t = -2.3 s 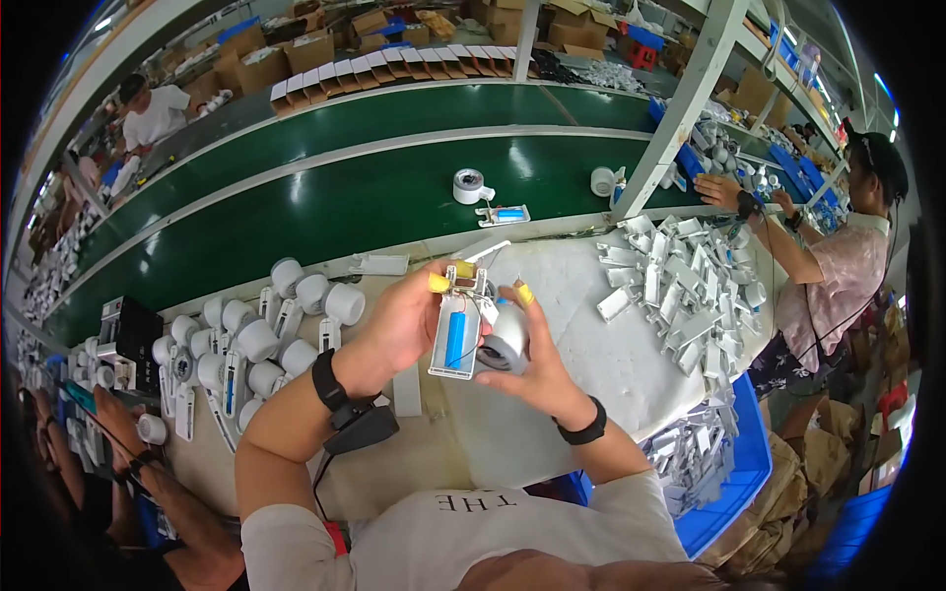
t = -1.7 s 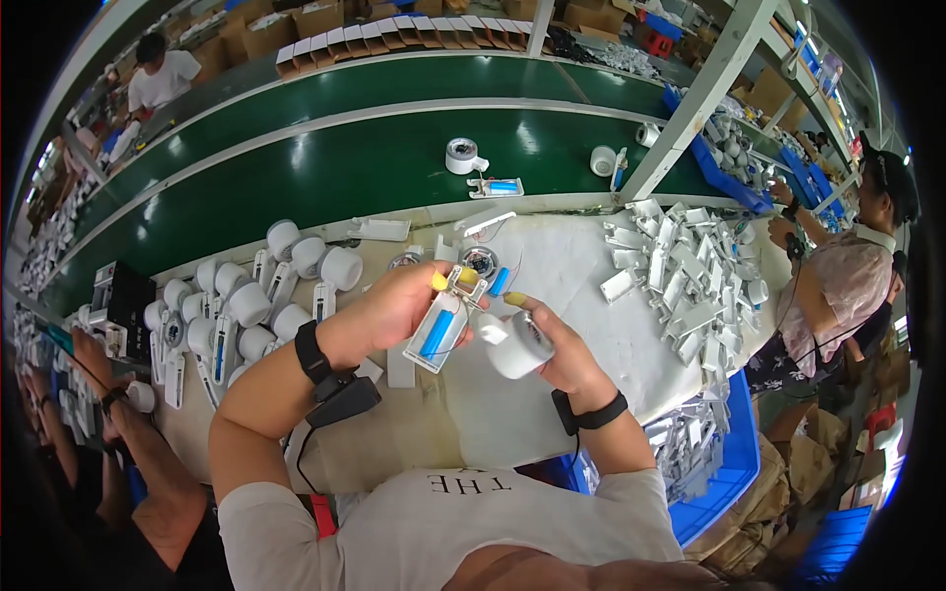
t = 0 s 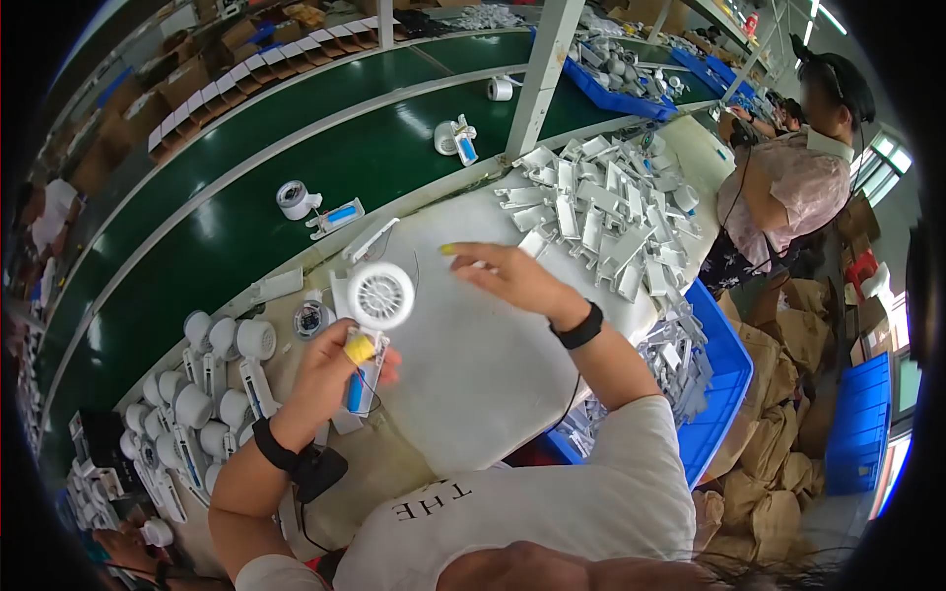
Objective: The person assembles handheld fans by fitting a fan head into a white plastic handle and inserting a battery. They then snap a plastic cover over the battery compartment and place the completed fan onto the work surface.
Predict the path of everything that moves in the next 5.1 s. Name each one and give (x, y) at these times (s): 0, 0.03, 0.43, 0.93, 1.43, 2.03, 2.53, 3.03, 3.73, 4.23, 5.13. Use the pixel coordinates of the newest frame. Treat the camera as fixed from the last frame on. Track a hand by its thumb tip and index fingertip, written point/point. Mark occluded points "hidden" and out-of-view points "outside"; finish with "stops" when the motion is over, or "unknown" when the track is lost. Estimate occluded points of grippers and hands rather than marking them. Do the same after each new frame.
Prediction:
white round fan head: (381, 295) (362, 279) (301, 255) (299, 267) (302, 294) (252, 269) (243, 262) (115, 407) (143, 503) (141, 422) (192, 295)
white fan handle with blue battery: (362, 381) (358, 369) (379, 294) (370, 281) (365, 303) (350, 283) (339, 305) (177, 412) (179, 469) (178, 395) (257, 290)
white plastic battery cover: hidden hidden hidden (406, 294) (382, 307) (353, 299) (337, 323) (183, 427) (182, 479) (195, 406) (273, 298)
left hand: (385, 355)/(392, 351) (371, 343)/(382, 333) (338, 285)/(350, 267) (333, 289)/(339, 268) (339, 311)/(333, 287) (300, 279)/(298, 252) (276, 300)/(283, 271) (139, 418)/(147, 390) (156, 489)/(157, 468) (168, 413)/(158, 390) (218, 303)/(232, 277)
right hand: (463, 277)/(448, 254) (481, 264)/(477, 245) (527, 254)/(537, 220) (410, 322)/(414, 267) (383, 324)/(369, 271) (388, 307)/(384, 283) (361, 349)/(366, 330) (311, 310)/(304, 299) (261, 352)/(253, 346) (243, 416)/(200, 389) (293, 306)/(271, 265)

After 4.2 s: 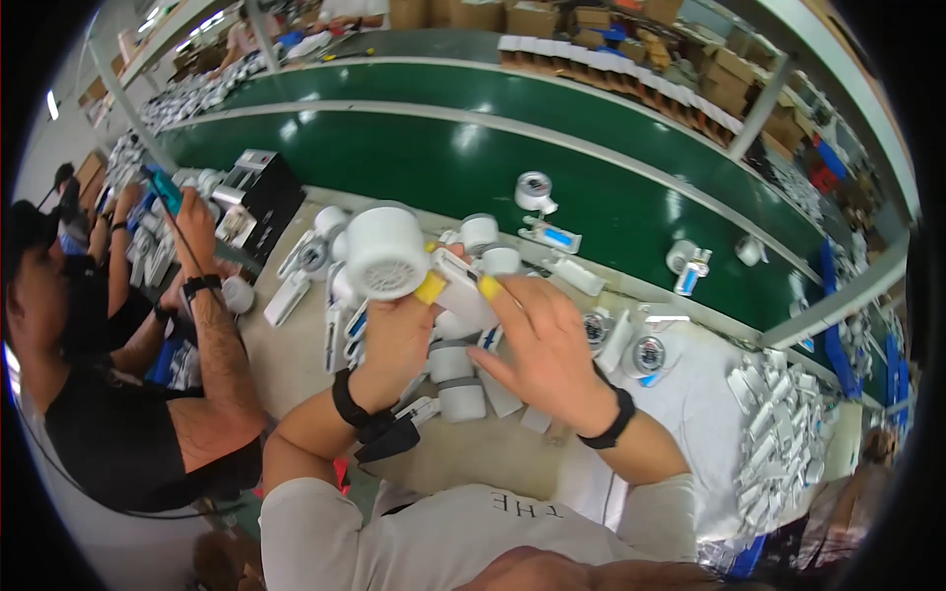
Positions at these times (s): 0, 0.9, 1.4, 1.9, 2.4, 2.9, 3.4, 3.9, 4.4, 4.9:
white round fan head: (387, 251) (585, 238) (600, 236) (584, 214) (604, 237) (593, 263) (579, 270) (586, 258) (582, 253) (524, 341)
white fan handle with blue battery: (460, 276) (614, 285) (632, 292) (635, 275) (612, 319) (613, 347) (617, 312) (629, 313) (658, 344) (603, 358)
white plastic battery cover: (464, 300) (610, 300) (631, 306) (603, 364) (650, 342) (653, 296) (622, 327) (625, 325) (644, 359) (586, 369)
left hand: (432, 279)/(439, 250) (586, 264)/(604, 256) (600, 274)/(616, 252) (599, 256)/(606, 236) (603, 275)/(608, 269) (594, 298)/(605, 298) (583, 294)/(592, 282) (600, 290)/(604, 270) (629, 325)/(640, 288) (556, 349)/(559, 299)
right hand: (494, 348)/(498, 299) (608, 317)/(641, 282) (615, 327)/(651, 292) (630, 338)/(642, 331) (627, 361)/(641, 331) (639, 304)/(642, 291) (616, 346)/(641, 307) (621, 339)/(660, 303) (661, 390)/(660, 359) (611, 384)/(609, 365)

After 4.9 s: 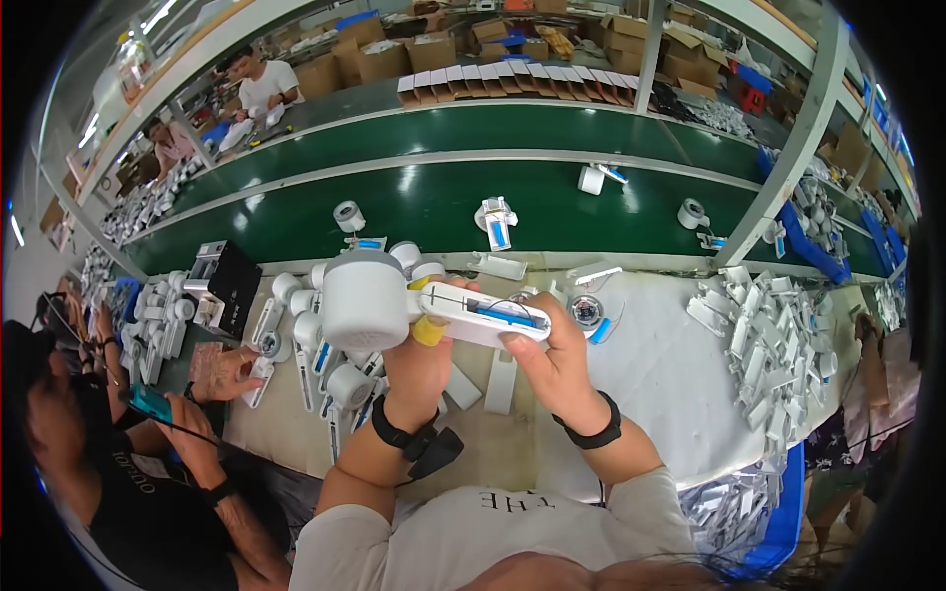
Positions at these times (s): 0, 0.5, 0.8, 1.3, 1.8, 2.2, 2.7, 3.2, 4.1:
white round fan head: (365, 300) (299, 262) (270, 367) (278, 327) (289, 283) stops
white fan handle with blue battery: (485, 313) (353, 328) (328, 325) (296, 322) (269, 319) stops
white plastic battery cover: (480, 329) (344, 337) hidden hidden hidden hidden hidden hidden hidden
white round fan head: (349, 216) (349, 216) (349, 216) (349, 216) (333, 198) (511, 234) (618, 327) (620, 323) (620, 331)
white fan handle with blue battery: (368, 244) (368, 244) (368, 244) (368, 244) (338, 230) (491, 277) (554, 342) (536, 344) (555, 317)
white fan handle with blue battery: (498, 229) (498, 229) (498, 229) (498, 229) (632, 264) (652, 319) stops
left hand: (439, 317)/(434, 278) (335, 309)/(327, 295) (273, 388)/(264, 384) (327, 234)/(319, 244) (328, 221)/(329, 224) (493, 239)/(500, 239) (567, 315)/(584, 299) (563, 312)/(569, 296) (560, 337)/(560, 319)
right hand: (509, 336)/(512, 324) (511, 367)/(507, 343) (518, 339)/(511, 321) (476, 223)/(450, 214) (637, 244)/(630, 234) (633, 321)/(641, 257) (598, 344)/(634, 297) (604, 353)/(634, 295) (605, 358)/(627, 296)

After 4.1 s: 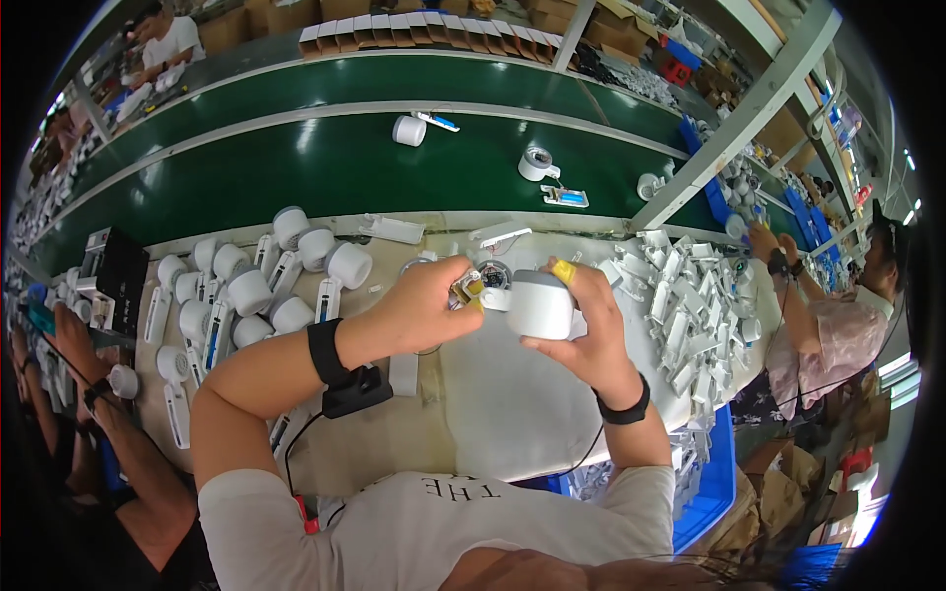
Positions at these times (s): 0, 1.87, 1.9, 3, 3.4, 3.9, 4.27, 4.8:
white round fan head: (541, 304) (508, 230) (509, 230) (117, 253) (135, 301) (160, 262) stops
white fan handle with blue battery: (466, 290) (533, 259) (534, 259) (209, 285) (182, 297) (151, 312) stops
white plastic battery cover: hidden (524, 279) (525, 280) (216, 286) hidden hidden hidden hidden
white round fan head: (409, 130) (409, 130) (409, 130) (409, 130) (409, 130) (409, 130) (333, 130) (561, 292)
white fan handle with blue battery: (439, 121) (439, 121) (439, 121) (439, 121) (439, 121) (439, 121) (358, 104) (518, 311)
left hand: (474, 313)/(471, 291) (490, 252)/(500, 238) (490, 255)/(501, 240) (214, 229)/(195, 214) (144, 319)/(140, 321) (338, 120)/(341, 104) (340, 132)/(340, 129) (477, 288)/(502, 283)
right hand: (527, 336)/(552, 269) (522, 300)/(553, 256) (521, 300)/(551, 254) (506, 340)/(503, 327) (492, 337)/(490, 326) (497, 352)/(497, 338) (517, 347)/(516, 331) (469, 327)/(508, 247)

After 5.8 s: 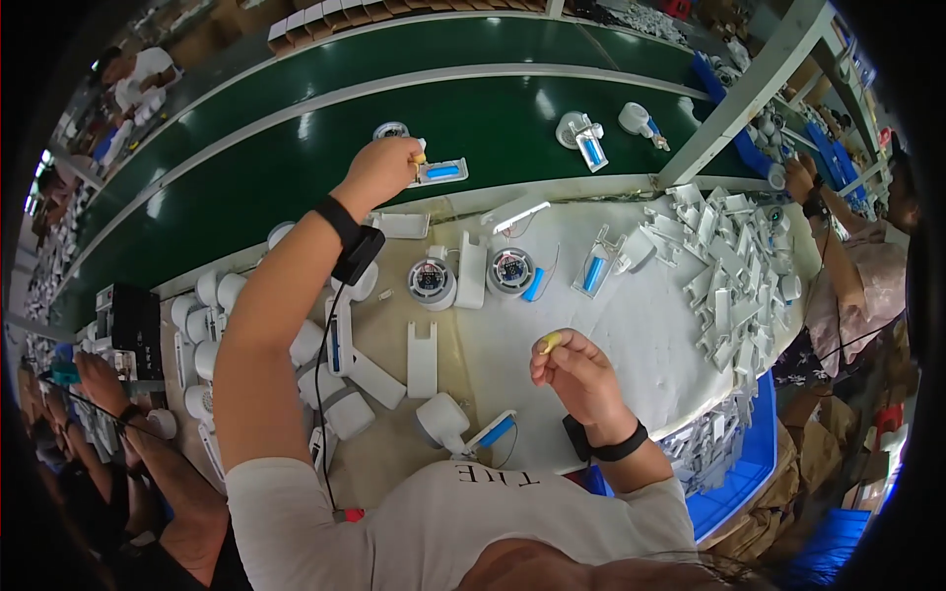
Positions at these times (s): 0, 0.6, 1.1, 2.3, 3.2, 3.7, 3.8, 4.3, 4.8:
white round fan head: (390, 136) (390, 136) (381, 135) (717, 327) (697, 330) (690, 324) stops
white fan handle with blue battery: (440, 173) (535, 165) (535, 165) (519, 168) (571, 186) (653, 295) (653, 295) (647, 292) (663, 269)
white round fan head: (573, 129) (573, 129) (573, 129) (573, 129) (573, 129) (573, 129) (573, 129) (573, 129) (545, 133)
white fan handle with blue battery: (591, 149) (591, 149) (591, 149) (591, 149) (591, 149) (591, 149) (591, 149) (591, 149) (553, 171)
left hand: (416, 164)/(411, 160) (423, 152)/(424, 150) (381, 155)/(387, 128) (479, 173)/(475, 155) (513, 175)/(531, 149) (628, 265)/(657, 232) (598, 233)/(628, 201) (457, 168)/(487, 137) (455, 163)/(471, 146)
right hand: (562, 348)/(548, 341) (567, 302)/(557, 295) (560, 263)/(548, 259) (664, 337)/(702, 307) (653, 343)/(692, 314) (652, 357)/(698, 316) (654, 363)/(700, 321) (639, 327)/(643, 292) (659, 309)/(661, 292)

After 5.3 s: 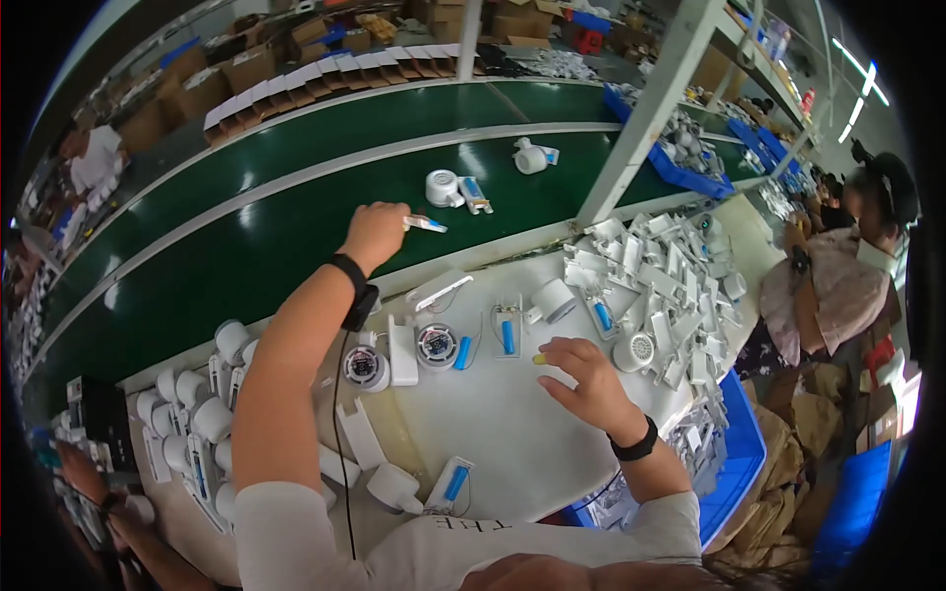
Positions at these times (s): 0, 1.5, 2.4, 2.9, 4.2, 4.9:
white round fan head: hidden (514, 385) (562, 351) (557, 347) (539, 386) (532, 295)
white fan handle with blue battery: (424, 223) (408, 311) (457, 328) (455, 411) (478, 383) (491, 410)
left hand: (395, 225)/(401, 220) (440, 320)/(435, 277) (437, 305)/(461, 268) (446, 322)/(488, 331) (471, 400)/(463, 374) (465, 325)/(486, 304)
right hand: (551, 384)/(548, 361) (513, 381)/(518, 299) (574, 337)/(544, 279) (554, 372)/(561, 282) (522, 392)/(502, 331) (639, 262)/(624, 247)

